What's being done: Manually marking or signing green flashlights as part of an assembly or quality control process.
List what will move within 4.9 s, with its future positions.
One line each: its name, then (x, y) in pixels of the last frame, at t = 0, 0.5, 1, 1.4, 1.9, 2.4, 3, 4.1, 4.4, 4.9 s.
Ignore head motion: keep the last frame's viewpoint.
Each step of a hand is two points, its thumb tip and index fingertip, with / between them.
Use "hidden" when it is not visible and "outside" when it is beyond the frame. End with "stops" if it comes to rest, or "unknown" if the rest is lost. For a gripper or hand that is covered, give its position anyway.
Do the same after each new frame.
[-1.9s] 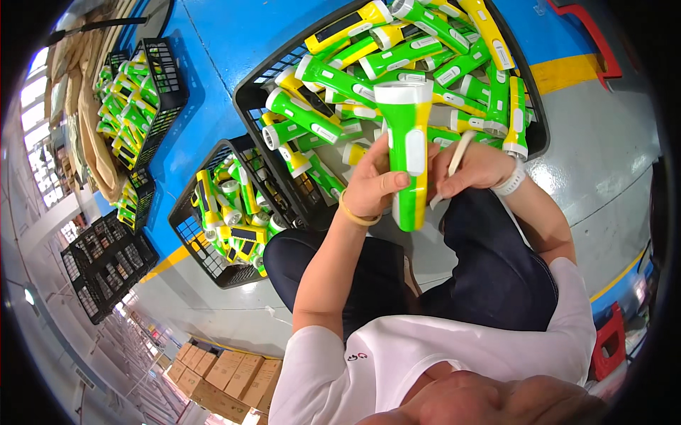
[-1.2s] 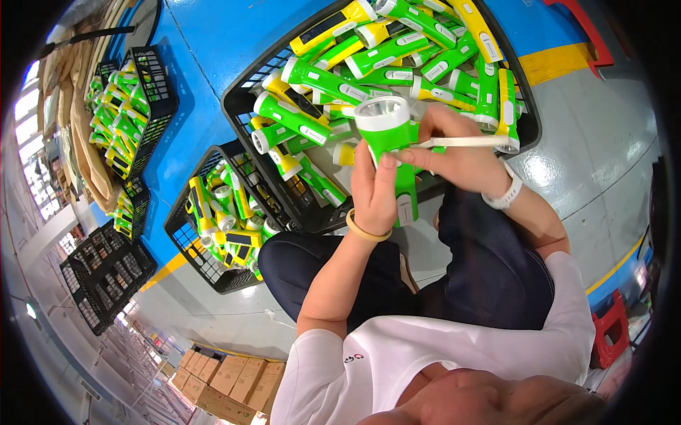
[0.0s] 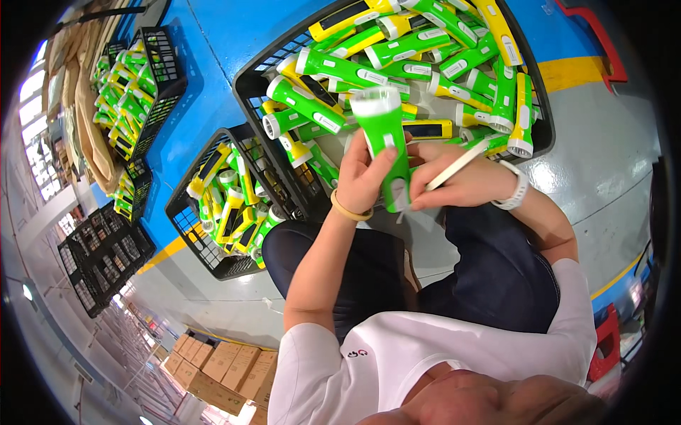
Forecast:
roll of white tape: (458, 165) (485, 131) (469, 151) (440, 92) (450, 116) (492, 149) (496, 140) (462, 119) (435, 94) (476, 103)
green and yellow flashlight: (386, 147) (408, 148) (385, 153) (220, 192) hidden hidden hidden hidden hidden hidden
green and yellow flashlight: (343, 71) (343, 71) (343, 71) (343, 71) (343, 65) (439, 129) (413, 130) (245, 174) hidden hidden
left hand: (391, 149)/(388, 125) (398, 136)/(404, 112) (392, 140)/(388, 131) (223, 187)/(206, 189) (367, 82)/(345, 74) (443, 164)/(408, 97) (374, 131)/(382, 100) (233, 162)/(237, 166) (279, 157)/(265, 146) (408, 96)/(390, 85)
right hand: (422, 198)/(424, 191) (430, 143)/(440, 145) (414, 148)/(422, 149) (397, 102)/(401, 99) (410, 125)/(410, 125) (438, 149)/(442, 146) (443, 135)/(441, 133) (418, 121)/(421, 117) (410, 114)/(414, 108) (436, 112)/(437, 114)

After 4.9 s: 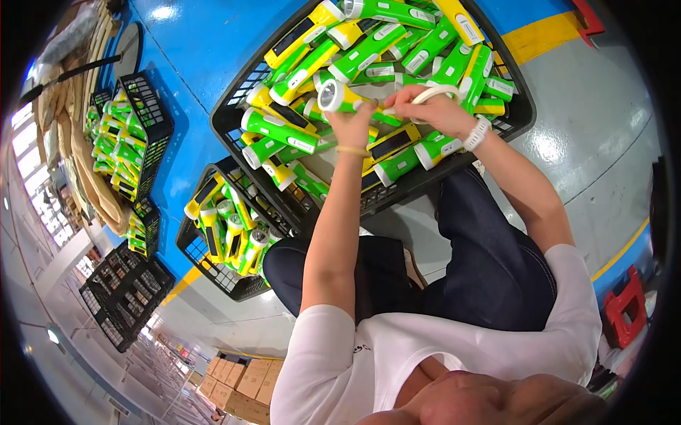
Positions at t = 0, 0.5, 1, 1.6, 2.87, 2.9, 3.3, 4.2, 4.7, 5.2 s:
roll of white tape: (436, 95) (450, 119) (450, 127) (461, 87) (455, 137) (454, 137) (436, 174) (421, 130) (423, 118) (443, 122)
green and yellow flashlight: (354, 103) (376, 146) (374, 151) (204, 227) hidden hidden hidden hidden hidden hidden
green and yellow flashlight: hidden hidden hidden (420, 85) (371, 168) (370, 168) (279, 177) hidden hidden hidden
green and yellow flashlight: (319, 122) (319, 122) (319, 122) (319, 122) (319, 122) (319, 122) (319, 122) (337, 111) (372, 176) (365, 173)
left hand: (368, 102)/(350, 95) (399, 154)/(367, 111) (362, 134)/(375, 122) (214, 224)/(208, 230) (359, 155)/(370, 138) (357, 155)/(370, 139) (270, 158)/(273, 160) (357, 101)/(335, 115) (406, 169)/(393, 126) (386, 162)/(361, 114)
right hand: (396, 114)/(399, 115) (396, 133)/(399, 137) (392, 132)/(399, 115) (435, 108)/(437, 103) (395, 146)/(409, 129) (396, 150)/(406, 134) (389, 161)/(393, 158) (396, 162)/(397, 153) (410, 117)/(404, 126) (394, 149)/(402, 149)

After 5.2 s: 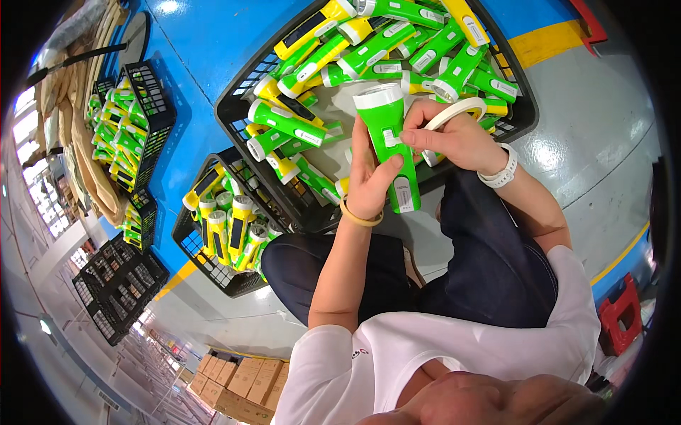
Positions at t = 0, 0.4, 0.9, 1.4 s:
roll of white tape: (454, 117) (459, 126) (437, 128) (395, 150)
green and yellow flashlight: (392, 147) (375, 144) (367, 208) (199, 203)
left hand: (397, 154)/(374, 107) (369, 138)/(364, 115) (354, 136)/(353, 127) (205, 167)/(205, 171)
right hand: (406, 140)/(413, 142) (406, 134)/(418, 125) (380, 140)/(388, 137) (333, 187)/(346, 172)

